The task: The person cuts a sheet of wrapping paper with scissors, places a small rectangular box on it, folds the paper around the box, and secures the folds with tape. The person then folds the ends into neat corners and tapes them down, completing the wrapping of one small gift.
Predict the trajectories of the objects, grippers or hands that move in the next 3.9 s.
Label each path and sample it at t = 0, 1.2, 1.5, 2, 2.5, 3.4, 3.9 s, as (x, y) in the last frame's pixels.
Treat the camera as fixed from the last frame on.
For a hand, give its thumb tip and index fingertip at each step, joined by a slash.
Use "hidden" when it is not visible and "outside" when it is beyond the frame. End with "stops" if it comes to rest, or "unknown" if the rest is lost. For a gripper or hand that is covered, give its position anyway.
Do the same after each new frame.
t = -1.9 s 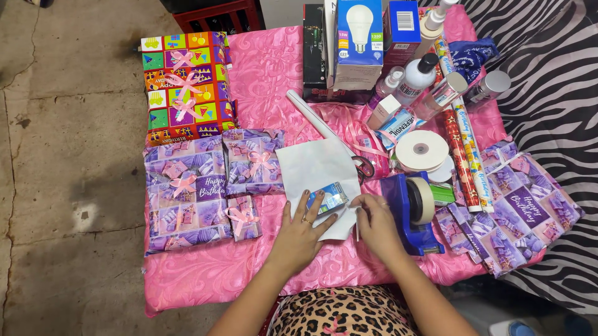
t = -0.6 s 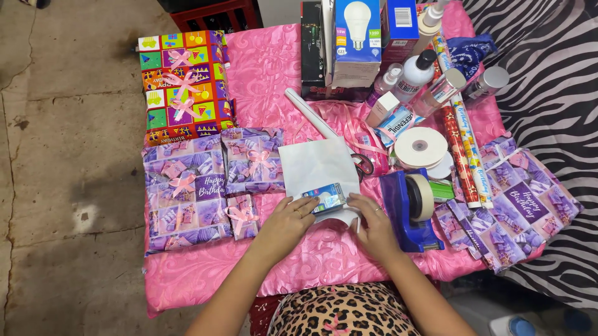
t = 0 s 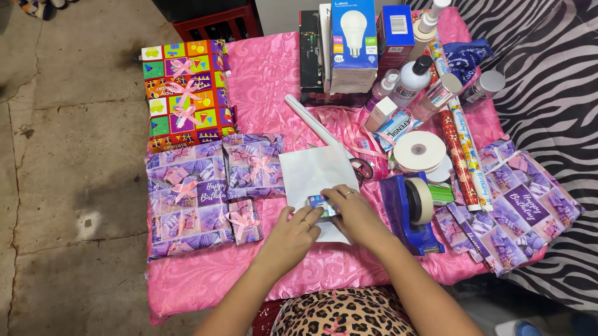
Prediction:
colorful wrapping paper sheet with white back: (318, 185) (313, 190) (311, 195) stops
left hand: (308, 236)/(312, 232) (307, 218)/(305, 209) (301, 233)/(298, 227) (296, 232)/(290, 242) (321, 219)/(320, 206) (326, 221)/(321, 204) (320, 242)/(327, 215)
right hand: (334, 220)/(324, 194) (347, 214)/(343, 212) (345, 218)/(341, 215) (339, 212)/(343, 218) (344, 205)/(345, 207) (336, 212)/(337, 205) (335, 204)/(336, 199)

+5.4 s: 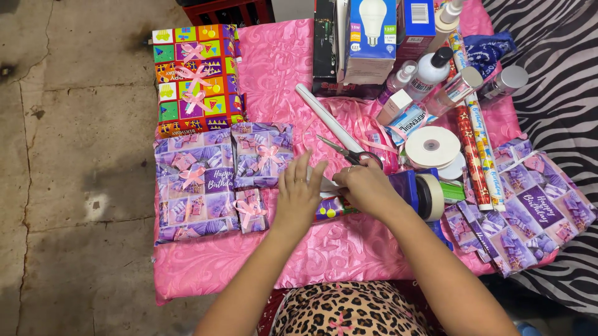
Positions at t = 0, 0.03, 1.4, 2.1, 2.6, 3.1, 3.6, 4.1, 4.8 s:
left hand: (313, 189)/(322, 162) (315, 189)/(324, 159) (320, 245)/(333, 227) (309, 229)/(315, 195) (306, 228)/(309, 218) (319, 222)/(320, 202) (322, 209)/(323, 199) (321, 198)/(324, 186) (317, 185)/(312, 183)
right hand: (346, 192)/(341, 187) (346, 192)/(341, 188) (333, 245)/(331, 191) (352, 222)/(332, 199) (364, 224)/(332, 207) (350, 213)/(319, 200) (351, 208)/(342, 200) (344, 199)/(343, 191) (340, 189)/(345, 183)

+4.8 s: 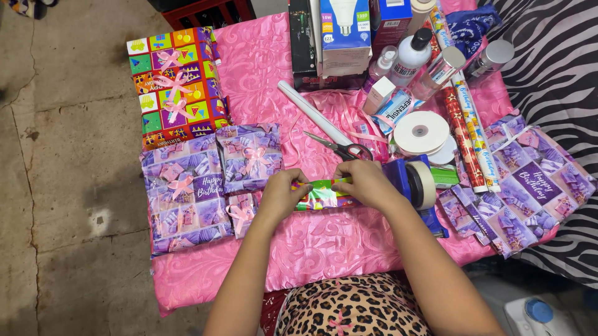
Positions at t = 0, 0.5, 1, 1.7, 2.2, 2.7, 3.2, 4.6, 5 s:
left hand: (311, 185)/(305, 183) (325, 205)/(322, 189) (324, 216)/(325, 213) (329, 218)/(327, 215) (324, 219)/(322, 217) (324, 218)/(320, 216) (315, 218)/(310, 211) (317, 212)/(323, 200) (318, 211)/(324, 201)
right hand: (334, 187)/(339, 181) (336, 193)/(341, 182) (354, 215)/(360, 190) (366, 203)/(363, 209) (357, 216)/(360, 207) (370, 212)/(366, 200) (336, 217)/(337, 210) (349, 210)/(352, 205) (350, 227)/(338, 209)

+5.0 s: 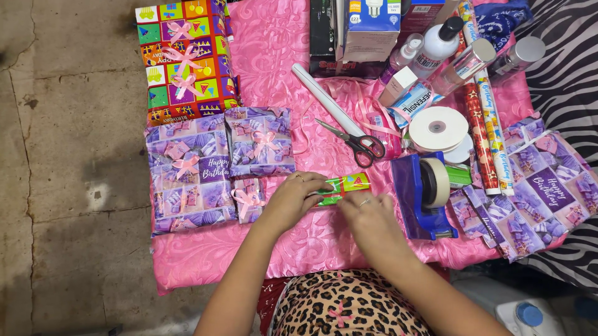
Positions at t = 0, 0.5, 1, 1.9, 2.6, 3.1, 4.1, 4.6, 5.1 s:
strip of clear tape: hidden hidden hidden hidden hidden hidden (450, 220) (445, 237) (435, 243)
left hand: (322, 202)/(329, 191) (330, 235)/(338, 207) (307, 225)/(287, 208) (330, 237)/(331, 207) (346, 238)/(333, 206) stops
right hand: (355, 219)/(343, 201) (351, 222)/(344, 206) (354, 227)/(342, 203) (349, 222)/(339, 201) (415, 232)/(456, 212) (438, 228)/(442, 213) (464, 225)/(457, 222) (456, 239)/(455, 236) (445, 250)/(443, 243)

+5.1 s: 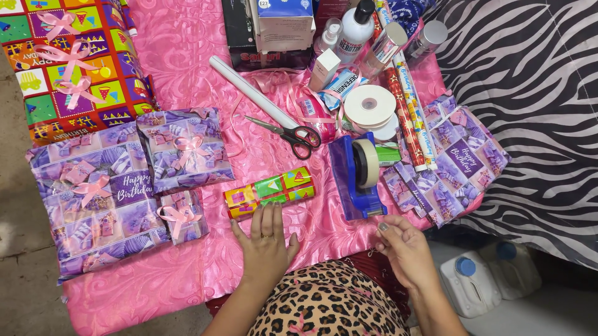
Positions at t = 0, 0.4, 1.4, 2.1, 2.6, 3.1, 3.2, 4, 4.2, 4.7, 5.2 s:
colorful wrapping paper sheet with white back: (269, 192) (271, 193) (276, 192) (283, 189) (277, 193) (275, 194) (275, 194) (275, 194) (275, 194) (275, 194) (292, 180)
blue tape dispenser: (358, 176) (358, 176) (358, 176) (358, 176) (358, 176) (360, 175) (362, 176) (346, 149) (318, 115) (335, 117) (325, 122)
pink plastic packet: (314, 110) (314, 110) (314, 110) (314, 110) (314, 110) (328, 111) (332, 112) (399, 76) (396, 90) (390, 98) (390, 98)
strip of clear tape: (377, 222) (358, 228) (276, 190) hidden hidden hidden hidden hidden hidden hidden hidden
left hand: (294, 234)/(275, 206) (296, 233)/(276, 205) (300, 231)/(284, 203) (300, 229)/(278, 199) (297, 224)/(274, 192) (336, 123)/(317, 95) (338, 131)/(316, 94) (388, 104)/(406, 44) (389, 113)/(402, 64) (350, 138)/(348, 96) (292, 202)/(280, 170)
right hand: (386, 227)/(384, 221) (364, 231)/(359, 229) (282, 194)/(286, 190) (293, 196)/(298, 169) (374, 212)/(411, 189) (348, 208)/(385, 183) (352, 208)/(382, 184) (339, 168)/(361, 148) (331, 157)/(347, 136) (336, 148)/(360, 120) (327, 188)/(335, 161)

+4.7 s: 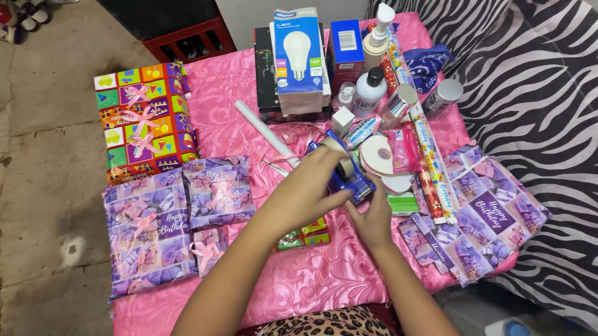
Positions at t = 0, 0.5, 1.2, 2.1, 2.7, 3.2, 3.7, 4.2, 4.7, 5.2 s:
colorful wrapping paper sheet with white back: (304, 235) (297, 230) (300, 269) (299, 274) (285, 243) (284, 243) (285, 241) (288, 242) (283, 241) (287, 244)
left hand: (345, 197)/(344, 158) (296, 249)/(286, 218) (269, 276)/(268, 258) (293, 285)/(276, 262) (288, 267)/(277, 245) (286, 268)/(275, 242) (288, 269)/(282, 243) (290, 266)/(291, 251) (289, 261)/(289, 247) (275, 237)/(278, 220)
right hand: (344, 199)/(368, 174) (330, 239)/(340, 212) (320, 266)/(303, 255) (293, 285)/(299, 236) (295, 258)/(288, 216) (299, 256)/(290, 215) (299, 255)/(294, 214) (300, 256)/(290, 222) (300, 255)/(304, 229) (306, 254)/(310, 228)

